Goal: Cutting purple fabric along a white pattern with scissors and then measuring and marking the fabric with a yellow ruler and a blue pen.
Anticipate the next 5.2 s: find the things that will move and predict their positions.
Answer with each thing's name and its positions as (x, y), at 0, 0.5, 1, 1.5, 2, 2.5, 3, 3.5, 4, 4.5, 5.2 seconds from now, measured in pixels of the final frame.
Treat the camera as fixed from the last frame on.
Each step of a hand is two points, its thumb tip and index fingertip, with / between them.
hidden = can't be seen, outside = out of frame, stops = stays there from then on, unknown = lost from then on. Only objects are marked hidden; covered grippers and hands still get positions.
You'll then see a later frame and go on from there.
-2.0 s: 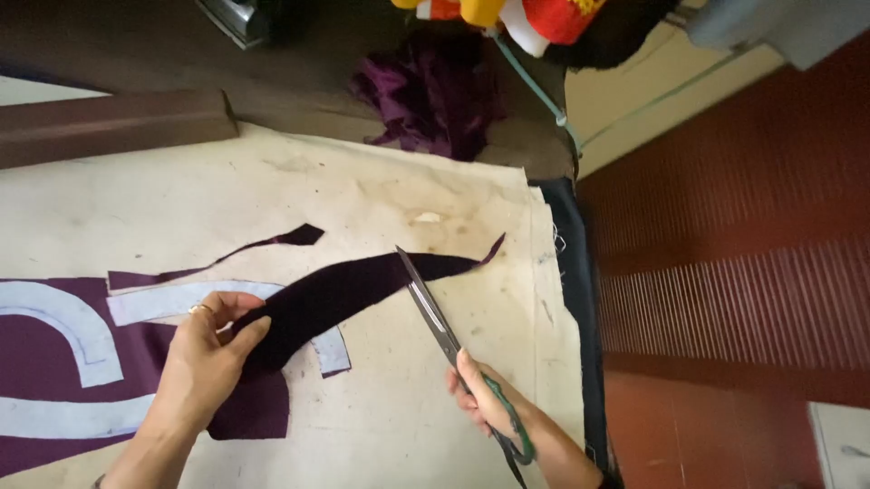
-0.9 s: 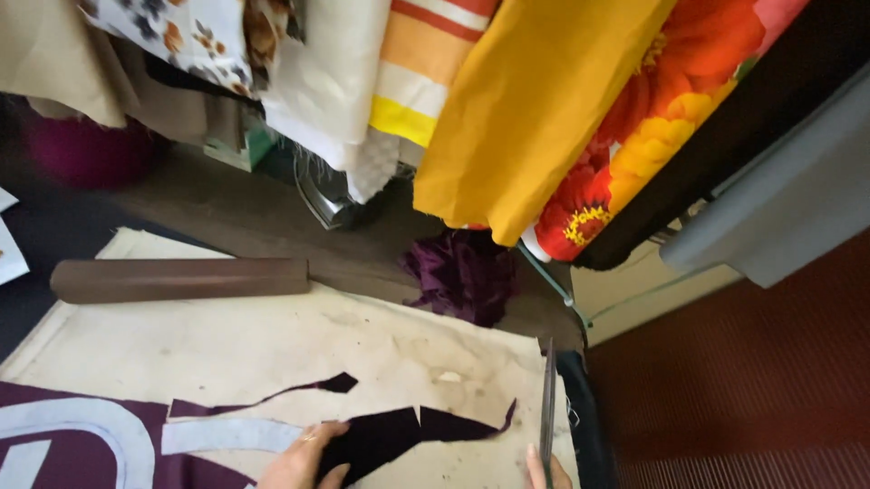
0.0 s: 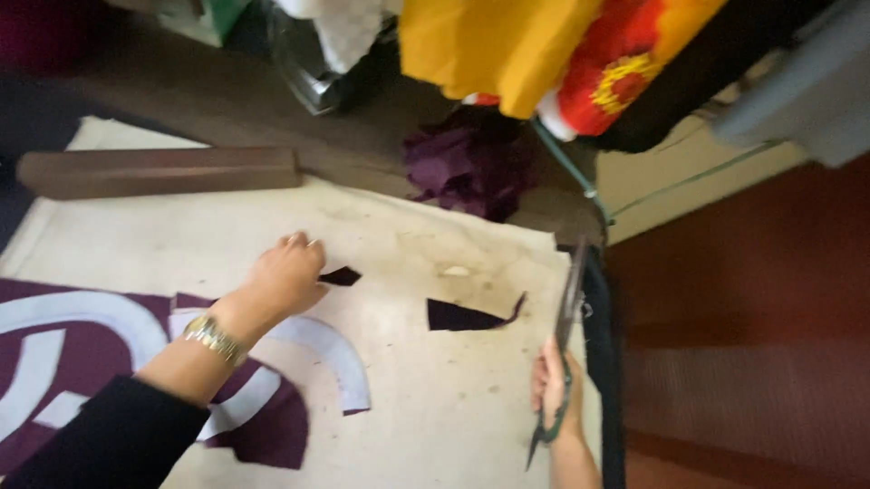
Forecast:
green-handled tailor's scissors: (561, 348) (558, 343) (562, 336) (561, 341) (552, 334) (550, 344) (551, 344) (546, 345) (461, 369) (441, 362) (406, 342)
curved white-faced cut fabric piece: (302, 330) (302, 330) (302, 330) (302, 330) (302, 330) (302, 340) (284, 313) (301, 372) (323, 367) stops
thin purple fabric scrap: (330, 277) (392, 301) (467, 184) (443, 233) stops
left hand: (321, 285)/(317, 260) (456, 317)/(451, 309) (471, 233)/(479, 235) (372, 267)/(382, 234) (276, 394)/(279, 365) (316, 349)/(312, 324) (311, 315)/(299, 278) (334, 417)/(328, 381) (298, 388)/(313, 376) (315, 335)/(318, 301) (315, 334)/(316, 301)
right hand: (549, 339)/(540, 362) (546, 336)/(538, 358) (550, 334)/(544, 362) (549, 337)/(543, 363) (541, 337)/(533, 356) (539, 337)/(529, 358) (539, 335)/(531, 355) (535, 340)/(530, 364) (456, 372)/(463, 401) (446, 353)/(444, 394) (399, 348)/(409, 349)

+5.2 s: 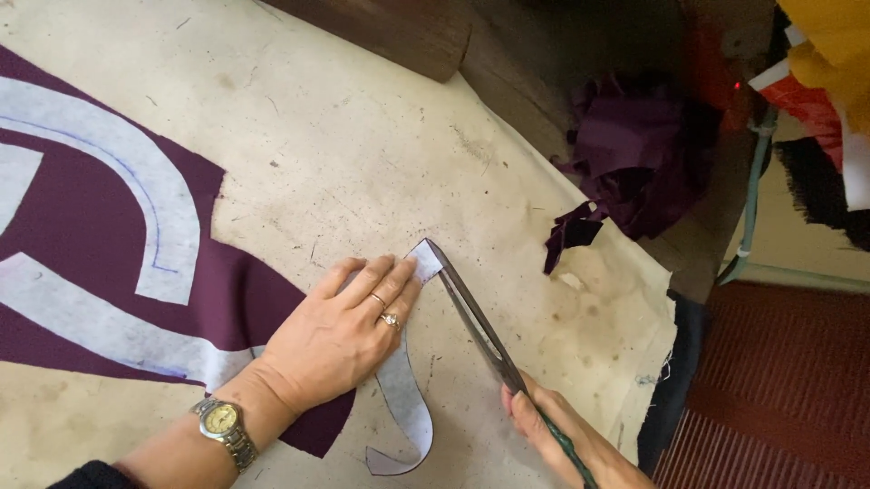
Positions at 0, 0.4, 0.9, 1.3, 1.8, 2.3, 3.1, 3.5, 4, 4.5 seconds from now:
green-handled tailor's scissors: (511, 376) (511, 377) (511, 376) (511, 376) (510, 373) (541, 363) (611, 395) stops
thin purple fabric scrap: (572, 231) (572, 231) (572, 231) (572, 231) (572, 231) (572, 231) (572, 231) (600, 241) (595, 273) (580, 265)
left hand: (403, 321)/(420, 277) (402, 321)/(421, 276) (402, 321)/(422, 277) (404, 321)/(422, 276) (406, 324)/(425, 277) (405, 322)/(426, 276) (484, 237)/(473, 226) (577, 251)/(582, 260) (575, 241)/(577, 246) (595, 235)/(599, 222)
right hand: (515, 394)/(499, 375) (515, 405)/(503, 366) (479, 397)/(472, 342) (453, 428)/(453, 330) (510, 423)/(501, 367) (534, 382)/(532, 360) (588, 397)/(619, 408) (589, 394)/(618, 407) (589, 394)/(620, 410) (596, 395)/(621, 408)

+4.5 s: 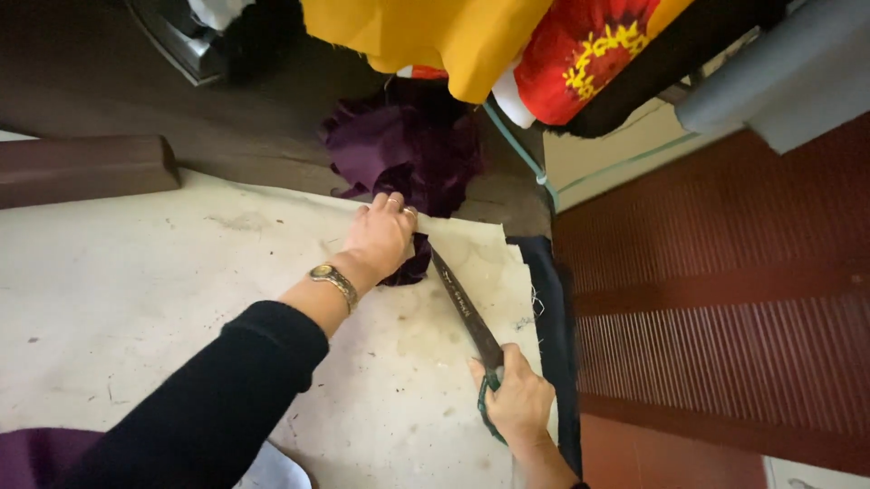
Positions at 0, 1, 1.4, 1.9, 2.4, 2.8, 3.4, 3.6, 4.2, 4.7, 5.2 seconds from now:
green-handled tailor's scissors: (491, 356) (494, 357) (493, 357) (493, 358) (493, 356) (480, 352) (439, 345) (439, 342) (445, 341) (448, 332) (420, 336)
large purple fabric with white curved patterns: (34, 458) (34, 458) (34, 458) (34, 458) (34, 458) (34, 458) (34, 458) (34, 458) outside outside outside
curved white-faced cut fabric piece: (276, 469) (276, 469) (276, 469) (276, 469) (276, 469) (276, 469) (173, 275) (101, 177) stops
thin purple fabric scrap: (413, 261) (445, 260) stops
left hand: (404, 232)/(407, 219) (309, 287)/(324, 278) (388, 316)/(381, 307) (419, 272)/(427, 255) (223, 282)/(232, 275) (185, 463)/(199, 429) (97, 294)/(72, 285) outside outside outside outside
right hand: (470, 363)/(502, 361) (470, 366)/(503, 358) (466, 366)/(502, 356) (469, 367)/(502, 362) (475, 366)/(504, 357) (453, 372)/(484, 350) (416, 364)/(448, 342) (417, 361)/(450, 342) (421, 356)/(452, 337) (425, 349)/(448, 336) (402, 375)/(429, 328)

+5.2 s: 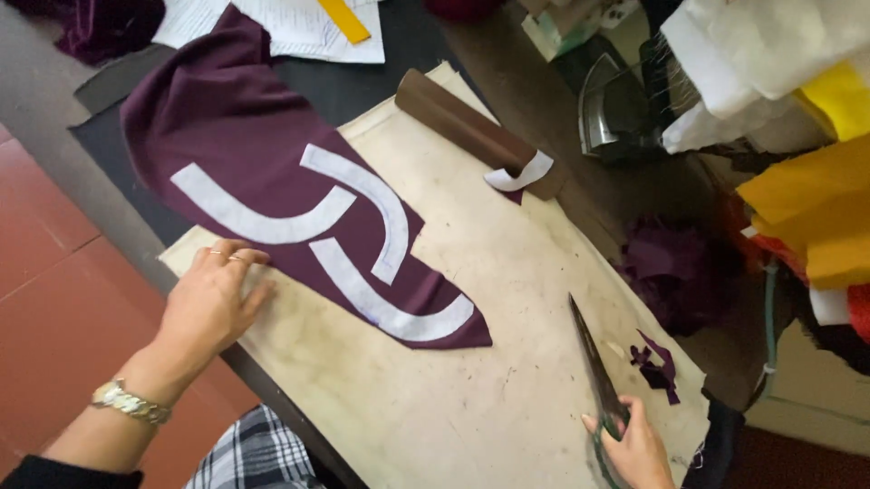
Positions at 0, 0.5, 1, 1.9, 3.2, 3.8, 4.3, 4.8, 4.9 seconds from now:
green-handled tailor's scissors: (608, 405) (598, 377) stops
large purple fabric with white curved patterns: (302, 217) (299, 227) (302, 220) (292, 211) (299, 213) (298, 210) (301, 224) (322, 232) (322, 232)
left hand: (275, 285)/(266, 263) (259, 277)/(263, 259) (252, 260)/(252, 249) (205, 213)/(214, 205) (267, 211)/(247, 194) (239, 213)/(222, 218) (238, 238)/(215, 240) (294, 283)/(303, 247) (349, 330)/(361, 286)
right hand: (588, 418)/(621, 406) (532, 361)/(537, 351) (476, 339)/(491, 332) (437, 354)/(438, 361) (411, 364)/(424, 374) (415, 364)/(425, 369) (430, 388)/(441, 368) (483, 384)/(488, 373) (531, 372)/(540, 358)

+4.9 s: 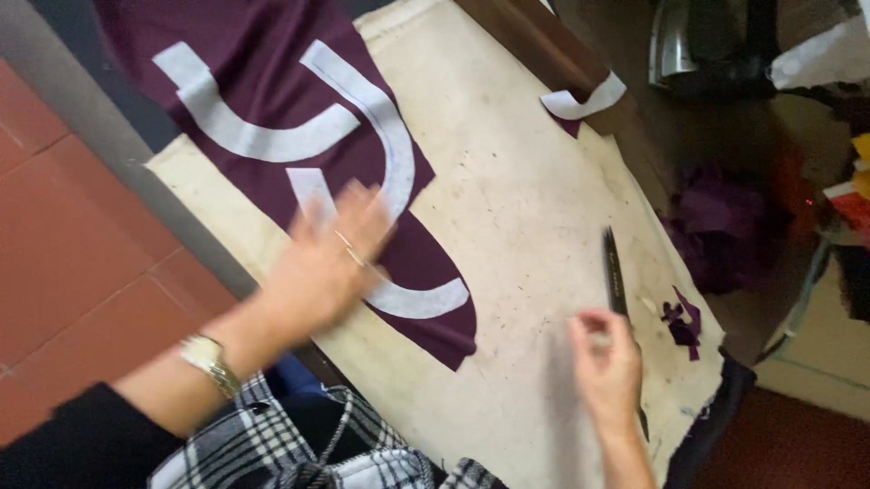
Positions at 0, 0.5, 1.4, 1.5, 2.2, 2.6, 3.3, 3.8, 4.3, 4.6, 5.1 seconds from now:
green-handled tailor's scissors: (623, 323) (621, 331) (660, 330) (633, 301) (579, 259) (570, 248) (568, 244) (562, 260) (562, 269) (562, 281) (556, 292)
left hand: (373, 270)/(390, 220) (436, 390)/(455, 366) (474, 390)/(465, 378) (459, 392)/(456, 379) (463, 378)/(466, 351) (462, 376)/(467, 353) stops
right hand: (568, 327)/(578, 312) (611, 373)/(630, 332) (643, 348)/(653, 342) (628, 331)/(651, 331) (596, 285)/(604, 275) (583, 276)/(591, 262) (576, 274)/(594, 253) (574, 290)/(582, 279) (568, 297)/(589, 281) (571, 310)/(582, 302) (559, 323)/(579, 310)

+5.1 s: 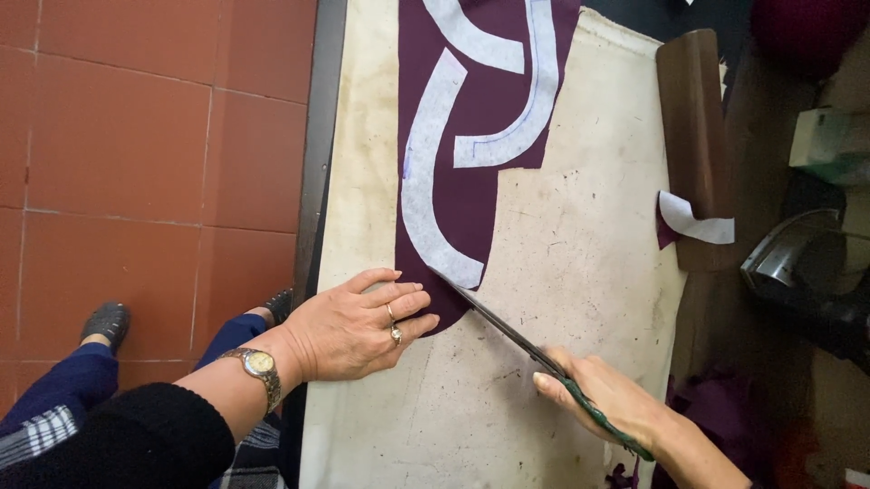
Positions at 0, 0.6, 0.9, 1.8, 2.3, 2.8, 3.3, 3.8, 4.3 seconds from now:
green-handled tailor's scissors: (544, 360) (522, 365) (510, 368) (487, 370) (480, 370) (465, 364) (444, 353) (431, 355) (416, 331)
left hand: (409, 341)/(433, 322) (404, 340)/(425, 319) (407, 339)/(425, 317) (407, 340)/(416, 318) (409, 341)/(417, 319) (406, 345)/(414, 316) (370, 293)/(396, 273) (365, 285)/(386, 270) (362, 283)/(384, 267)
right hand: (535, 380)/(558, 389) (520, 386)/(543, 404) (503, 384)/(528, 403) (474, 388)/(491, 411) (476, 399)/(461, 392) (446, 372)/(470, 400) (427, 361)/(446, 393) (414, 359)/(435, 396) (398, 331)/(397, 363)

